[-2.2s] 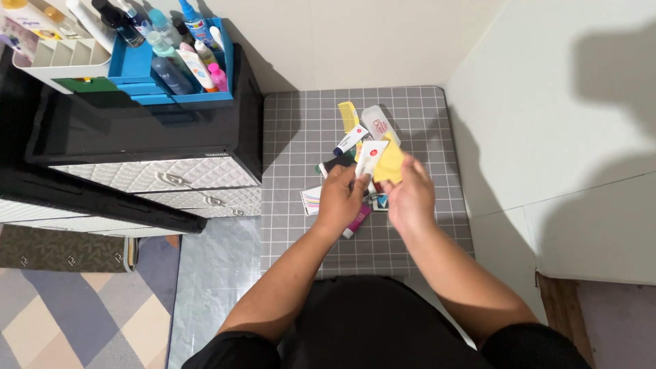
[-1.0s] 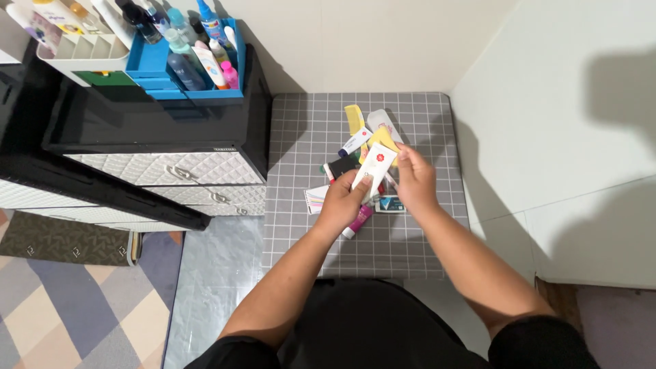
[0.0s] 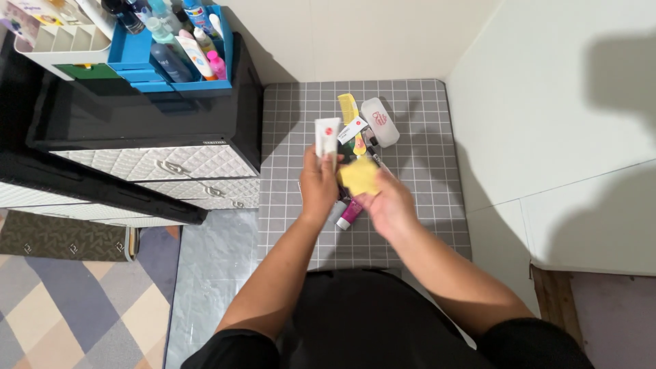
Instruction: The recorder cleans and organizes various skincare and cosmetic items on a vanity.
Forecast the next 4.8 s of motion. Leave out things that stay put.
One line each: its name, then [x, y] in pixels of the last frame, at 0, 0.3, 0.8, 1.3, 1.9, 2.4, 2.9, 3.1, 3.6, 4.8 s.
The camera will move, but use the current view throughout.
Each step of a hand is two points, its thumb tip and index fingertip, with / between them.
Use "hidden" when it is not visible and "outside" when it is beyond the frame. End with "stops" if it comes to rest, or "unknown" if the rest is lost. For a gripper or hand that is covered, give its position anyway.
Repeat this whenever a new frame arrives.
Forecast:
white tube with red logo and navy cap: [327, 141] [359, 138] [358, 152] [337, 160] [258, 155] [216, 155] [217, 164] [217, 166] [179, 153] outside
yellow cleaning cloth: [359, 176] [340, 144] [343, 160] [345, 154] [303, 187] [319, 191] stops
left hand: [331, 155]/[332, 148] [329, 144]/[359, 147] [335, 155]/[357, 160] [334, 164]/[345, 160] [253, 166]/[255, 155] [211, 173]/[213, 159] [210, 186]/[215, 176] [214, 186]/[217, 176] [174, 166]/[167, 146] [97, 118]/[88, 104]
right hand: [379, 170]/[367, 168] [358, 173]/[351, 166] [354, 189]/[345, 181] [350, 180]/[343, 170] [308, 182]/[298, 179] [293, 159]/[303, 153] [223, 157]/[226, 149] [225, 154]/[228, 150] [179, 141]/[182, 136] outside

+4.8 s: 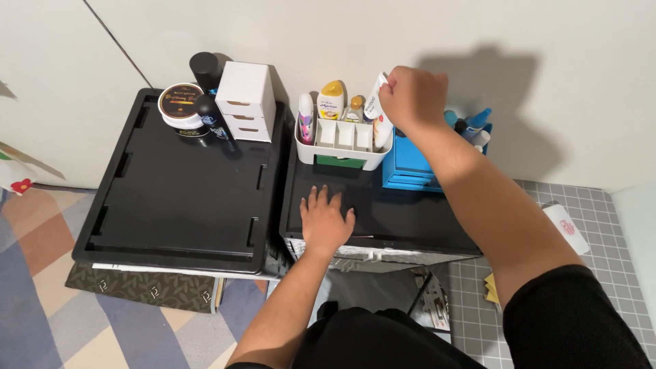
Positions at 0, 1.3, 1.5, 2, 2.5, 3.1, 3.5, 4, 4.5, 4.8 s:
white tube with red logo and navy cap: [376, 97] [326, 113] [324, 114] [321, 116] [320, 119] [323, 119] [323, 116] [320, 99] [328, 98] [317, 123]
right hand: [387, 86]/[391, 89] [336, 98]/[339, 98] [333, 101]/[342, 105] [326, 102]/[330, 103] [324, 107]/[329, 107] [333, 104]/[333, 107] [335, 100]/[336, 102] [334, 87]/[338, 88] [340, 79]/[347, 80] [323, 102]/[330, 100]

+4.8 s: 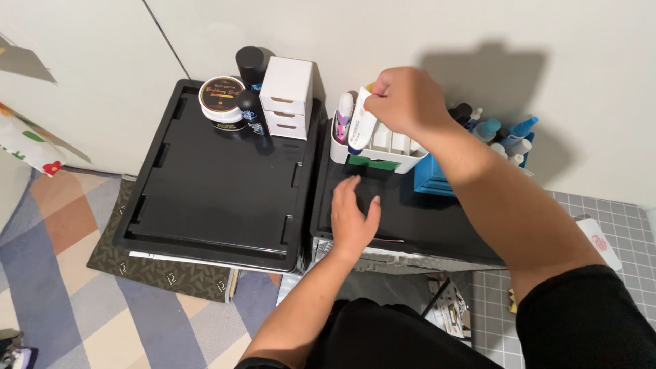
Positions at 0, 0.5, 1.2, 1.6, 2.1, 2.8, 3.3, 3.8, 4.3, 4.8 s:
white tube with red logo and navy cap: [362, 122] [336, 134] [332, 130] [337, 134] [342, 121] [341, 126] stops
left hand: [377, 199]/[359, 177] [350, 152]/[333, 136] [344, 148]/[329, 131] [346, 151]/[332, 132] [343, 157]/[322, 127] [335, 157]/[328, 134] [336, 159]/[331, 135] [340, 161]/[337, 139] [461, 217]/[462, 201] [615, 317]/[623, 292]
right hand: [370, 101]/[376, 99] [349, 95]/[358, 103] [341, 110]/[351, 100] [338, 92]/[343, 77] [347, 110]/[359, 115] [344, 117]/[353, 118] [340, 129]/[347, 125] [353, 145]/[356, 135] [473, 215]/[478, 201] [648, 315]/[652, 301]

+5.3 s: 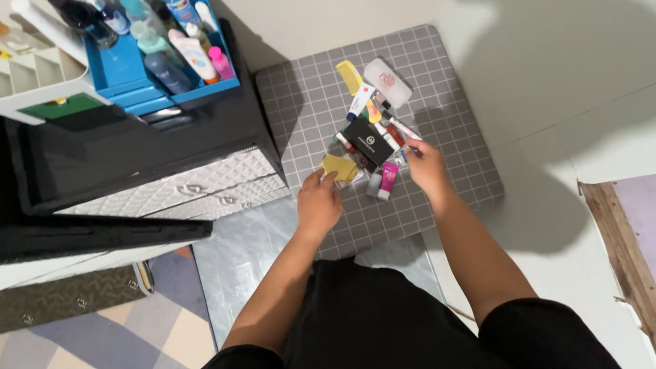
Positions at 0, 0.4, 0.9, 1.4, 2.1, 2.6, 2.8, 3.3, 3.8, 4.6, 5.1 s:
white tube with red logo and navy cap: [360, 101] [360, 101] [360, 101] [360, 101] [368, 106] [374, 87] [425, 100] [403, 129] [365, 157] [341, 145] [344, 132]
yellow cleaning cloth: [339, 167] [339, 167] [339, 173] [446, 127] [473, 130] [445, 119] [438, 112] [427, 80] [356, 146] [359, 107] [329, 123]
left hand: [334, 191]/[333, 171] [306, 212]/[307, 194] [329, 204]/[323, 187] [372, 140]/[370, 133] [372, 116]/[358, 109] [387, 102]/[374, 93] [429, 114]/[419, 104] [411, 147]/[409, 136] [374, 179]/[370, 165] [345, 169]/[343, 147] [346, 158]/[346, 139]
right hand: [404, 151]/[406, 141] [348, 190]/[344, 174] [354, 174]/[355, 172] [467, 126]/[451, 120] [499, 123]/[483, 121] [469, 113]/[461, 114] [454, 109]/[449, 105] [448, 100]/[443, 92] [391, 161]/[377, 160] [373, 134]/[376, 128] [359, 137]/[342, 131]

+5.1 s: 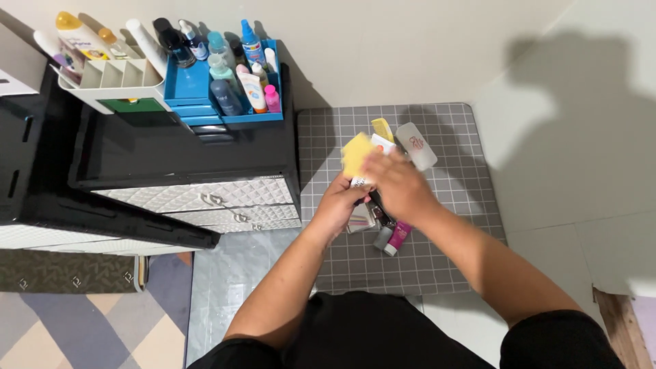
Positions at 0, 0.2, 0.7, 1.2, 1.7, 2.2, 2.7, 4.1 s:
white tube with red logo and navy cap: [370, 166] [363, 173] [357, 154] [352, 160] [343, 152] [366, 196] [368, 192] [353, 165]
yellow cleaning cloth: [358, 155] [361, 144] [344, 176] [372, 194] [384, 178] [375, 154] [383, 151] [373, 195]
left hand: [367, 190]/[371, 172] [365, 190]/[367, 173] [338, 162]/[355, 157] [366, 171]/[363, 158] [356, 166]/[351, 149] [347, 167]/[376, 176] [372, 180]/[381, 180] [361, 174]/[355, 159]
right hand: [384, 174]/[370, 164] [374, 174]/[363, 164] [368, 194]/[349, 185] [378, 188]/[368, 178] [395, 188]/[386, 175] [386, 186]/[375, 175] [398, 177]/[385, 163] [383, 201]/[371, 188]

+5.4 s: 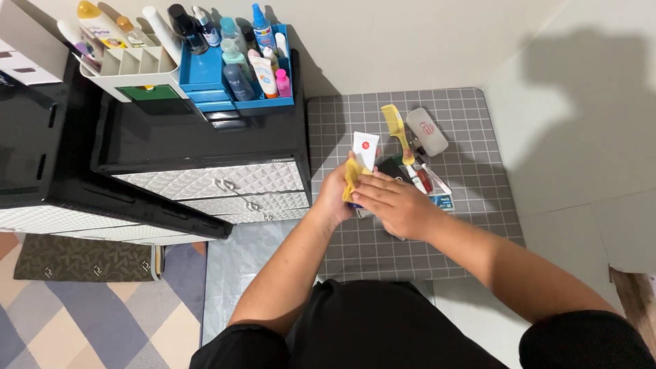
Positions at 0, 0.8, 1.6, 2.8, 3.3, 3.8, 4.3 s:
white tube with red logo and navy cap: [364, 157] [350, 185] [343, 170] [131, 32] [140, 41] [147, 48] [150, 50]
yellow cleaning cloth: [353, 178] [370, 198] [356, 202] [356, 202] hidden hidden hidden
left hand: [354, 159]/[374, 162] [348, 180]/[360, 167] [334, 195]/[338, 186] [177, 136]/[160, 116] [171, 134]/[159, 117] stops
right hand: [380, 196]/[360, 185] [386, 194]/[379, 184] [350, 152]/[348, 153] [136, 20]/[143, 24] [138, 23]/[148, 26] [145, 46]/[156, 50] [144, 57]/[157, 51]

